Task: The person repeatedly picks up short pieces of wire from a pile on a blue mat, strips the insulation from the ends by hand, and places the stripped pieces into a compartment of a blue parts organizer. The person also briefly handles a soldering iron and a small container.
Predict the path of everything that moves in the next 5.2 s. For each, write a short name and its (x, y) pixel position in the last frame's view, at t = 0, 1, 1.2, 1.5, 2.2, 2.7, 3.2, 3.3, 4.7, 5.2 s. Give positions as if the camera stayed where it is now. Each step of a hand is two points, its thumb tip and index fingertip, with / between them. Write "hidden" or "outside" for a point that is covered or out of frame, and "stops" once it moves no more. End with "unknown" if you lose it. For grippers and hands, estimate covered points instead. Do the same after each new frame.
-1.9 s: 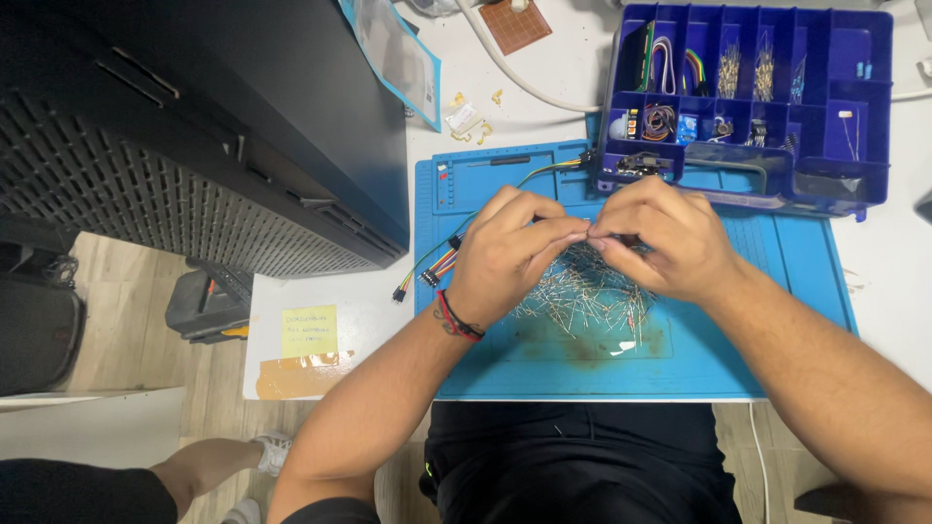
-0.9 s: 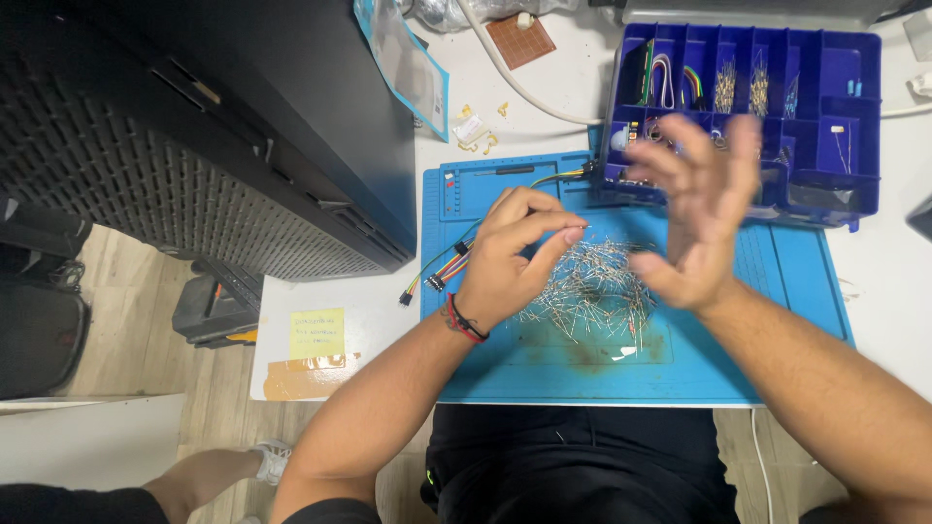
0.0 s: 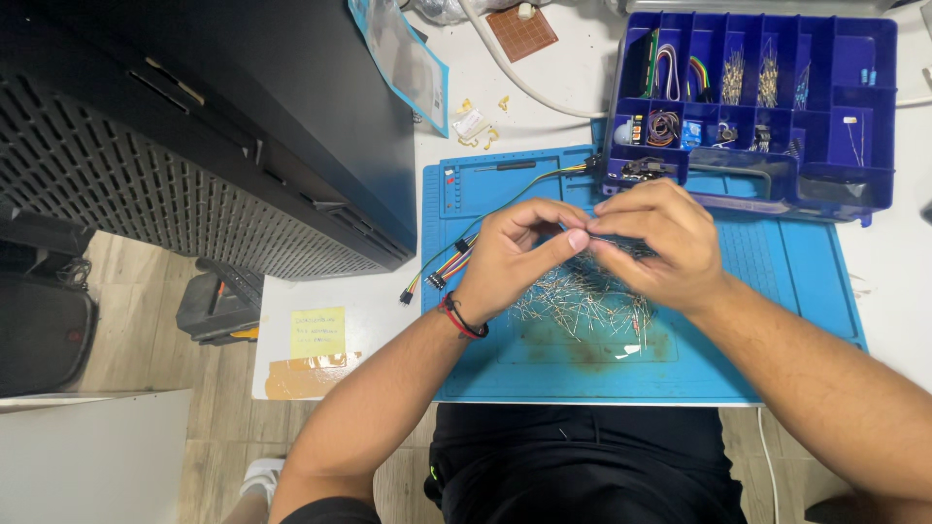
small resistor with wire leads: (588, 233) (592, 239) (594, 241) (589, 238) (812, 50) hidden hidden hidden hidden hidden
left hand: (589, 238)/(587, 227) (587, 246)/(589, 240) (589, 248)/(591, 242) (583, 242)/(587, 237) (507, 190)/(533, 186) (501, 187)/(535, 195) (420, 198)/(500, 170) (405, 206)/(476, 163) (586, 227)/(584, 216) (579, 223)/(579, 217)
right hand: (584, 235)/(589, 226) (591, 236)/(600, 235) (594, 241)/(600, 240) (592, 238)/(596, 240) (818, 52)/(829, 49) (830, 52)/(922, 29) (720, 139)/(717, 140) (667, 177)/(662, 174) (589, 219)/(593, 227) (586, 220)/(590, 218)

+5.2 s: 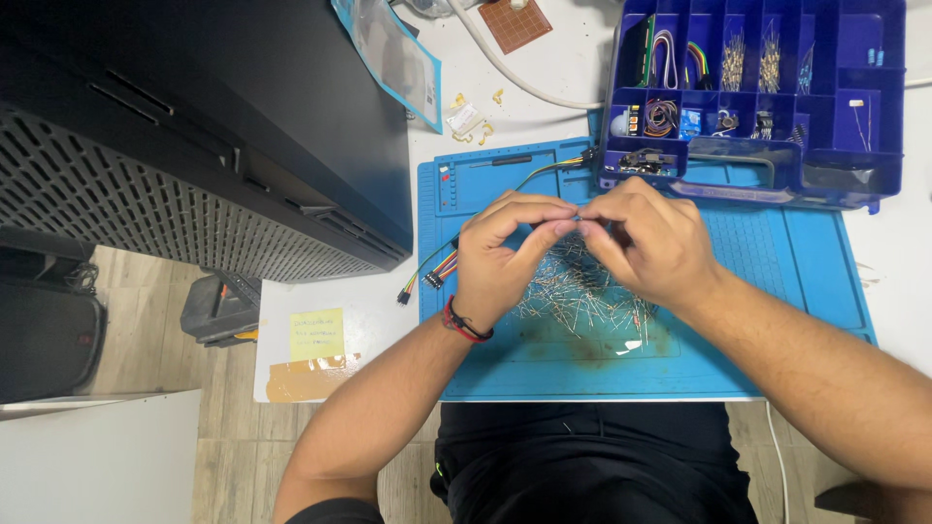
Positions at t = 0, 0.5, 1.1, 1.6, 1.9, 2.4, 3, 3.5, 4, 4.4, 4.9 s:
small resistor with wire leads: (577, 218) (580, 218) (581, 218) (583, 222) (583, 221) (587, 221) (585, 223) (583, 220) (590, 228) (587, 221) (637, 169)
left hand: (572, 219)/(572, 213) (571, 218)/(577, 213) (573, 219)/(579, 212) (576, 223)/(581, 214) (577, 224)/(581, 216) (580, 230)/(577, 210) (576, 225)/(577, 220) (570, 222)/(576, 214) (579, 230)/(588, 226) (572, 224)/(577, 217) (557, 209)/(554, 175)
right hand: (580, 216)/(585, 213) (584, 217)/(587, 213) (586, 215)/(585, 213) (586, 217)/(585, 215) (591, 218)/(587, 216) (597, 215)/(595, 217) (594, 219)/(592, 218) (587, 216)/(589, 212) (592, 214)/(594, 223) (590, 213)/(595, 216) (658, 147)/(644, 169)

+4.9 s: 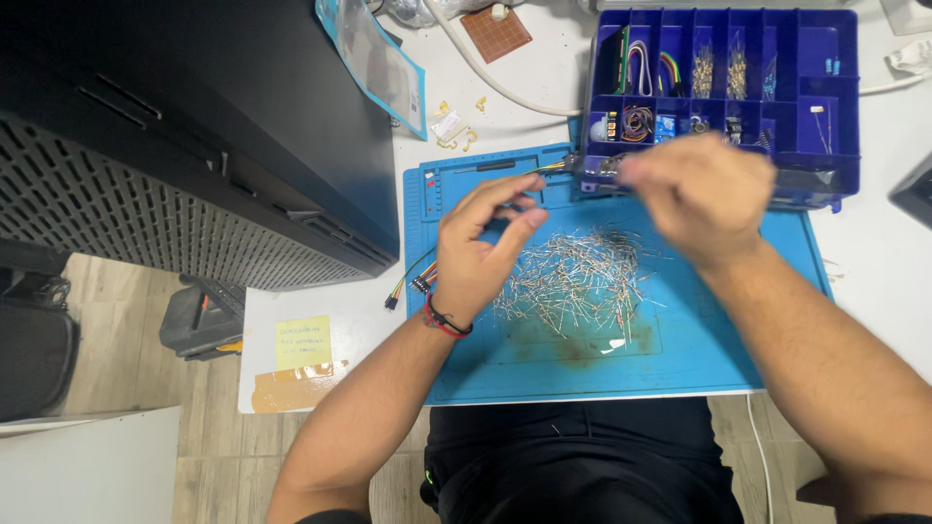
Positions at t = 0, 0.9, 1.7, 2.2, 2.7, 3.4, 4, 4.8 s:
small component with thin wire leads: hidden hidden hidden (522, 254) (560, 215) (563, 218) (567, 224) (576, 243)
left hand: (541, 212)/(537, 179) (481, 192)/(492, 158) (404, 188)/(434, 143) (439, 187)/(461, 150) (553, 221)/(559, 209) (559, 227)/(562, 215) (555, 237)/(559, 235) (567, 252)/(569, 244)
right hand: (635, 152)/(622, 173) (732, 85)/(785, 92) (540, 269)/(520, 263) (531, 254)/(531, 256) (566, 214)/(571, 203) (569, 211)/(569, 207) (604, 192)/(601, 203) (581, 226)/(574, 231)

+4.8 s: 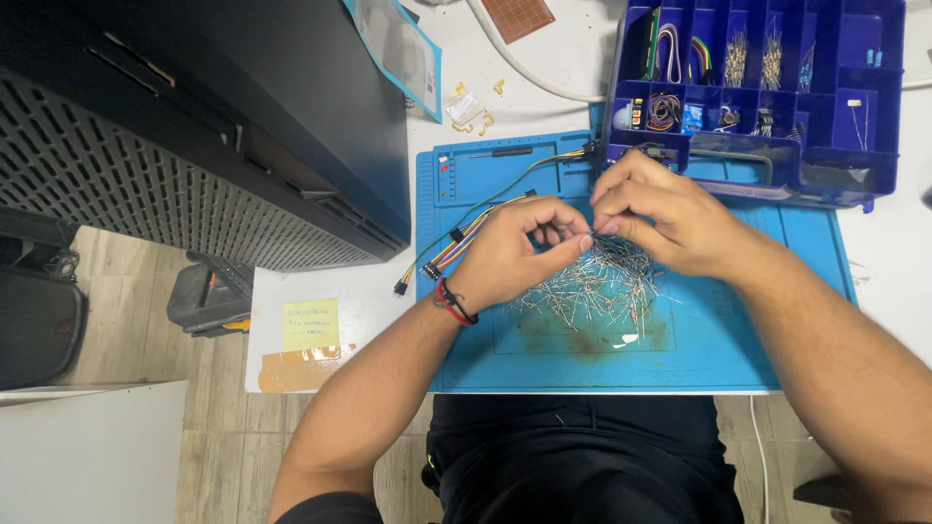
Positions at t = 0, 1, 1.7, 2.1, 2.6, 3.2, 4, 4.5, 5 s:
small component with thin wire leads: (594, 234) (584, 223) (593, 225) (794, 58) hidden hidden hidden hidden hidden
pile of loose wire-lead resistors: (585, 277) (585, 277) (585, 277) (585, 277) (585, 277) (585, 277) (600, 260) (593, 273) (588, 264)
left hand: (585, 243)/(587, 235) (580, 225)/(588, 219) (581, 228)/(591, 217) (580, 217)/(582, 190) (574, 211)/(579, 194) (567, 204)/(572, 187) (518, 165)/(525, 140) (545, 192)/(554, 158) (587, 343)/(568, 266)
right hand: (601, 216)/(593, 222) (591, 212)/(584, 214) (600, 220)/(607, 219) (812, 67)/(801, 61) (881, 56)/(887, 3) (674, 162)/(710, 170) (527, 371)/(501, 306) (661, 304)/(680, 228) (587, 330)/(607, 254)

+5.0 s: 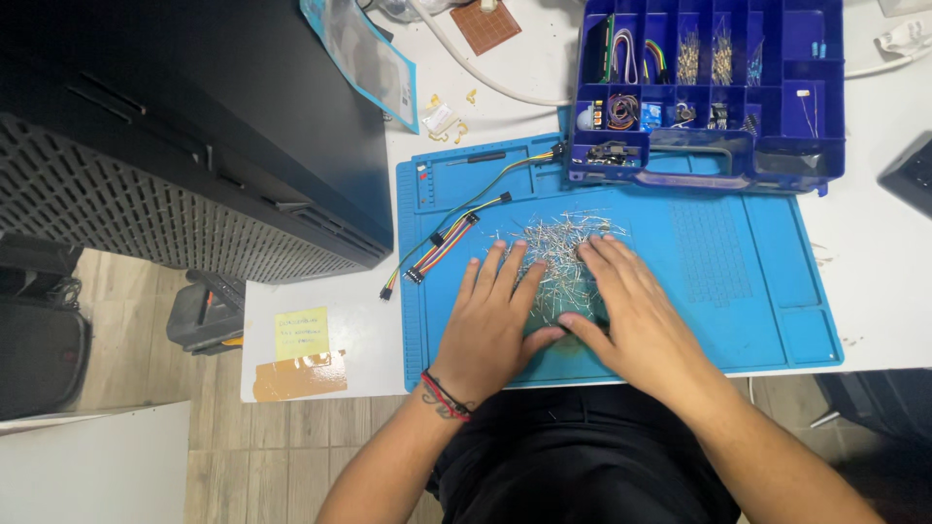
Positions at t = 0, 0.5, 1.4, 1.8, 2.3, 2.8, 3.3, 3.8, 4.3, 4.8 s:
left hand: (564, 335)/(542, 263) (545, 340)/(483, 277) (540, 325)/(531, 286) (540, 344)/(528, 314) (561, 338)/(545, 288) (537, 219)/(535, 205) (562, 216)/(561, 199) (559, 206)/(557, 198) (559, 210)/(564, 208) (556, 211)/(565, 209)
right hand: (563, 323)/(578, 249) (554, 339)/(552, 278) (602, 337)/(598, 284) (598, 383)/(595, 321) (571, 344)/(561, 279) (564, 224)/(565, 213) (566, 196)/(562, 187) (575, 206)/(575, 196) (580, 207)/(577, 206) (597, 210)/(604, 200)

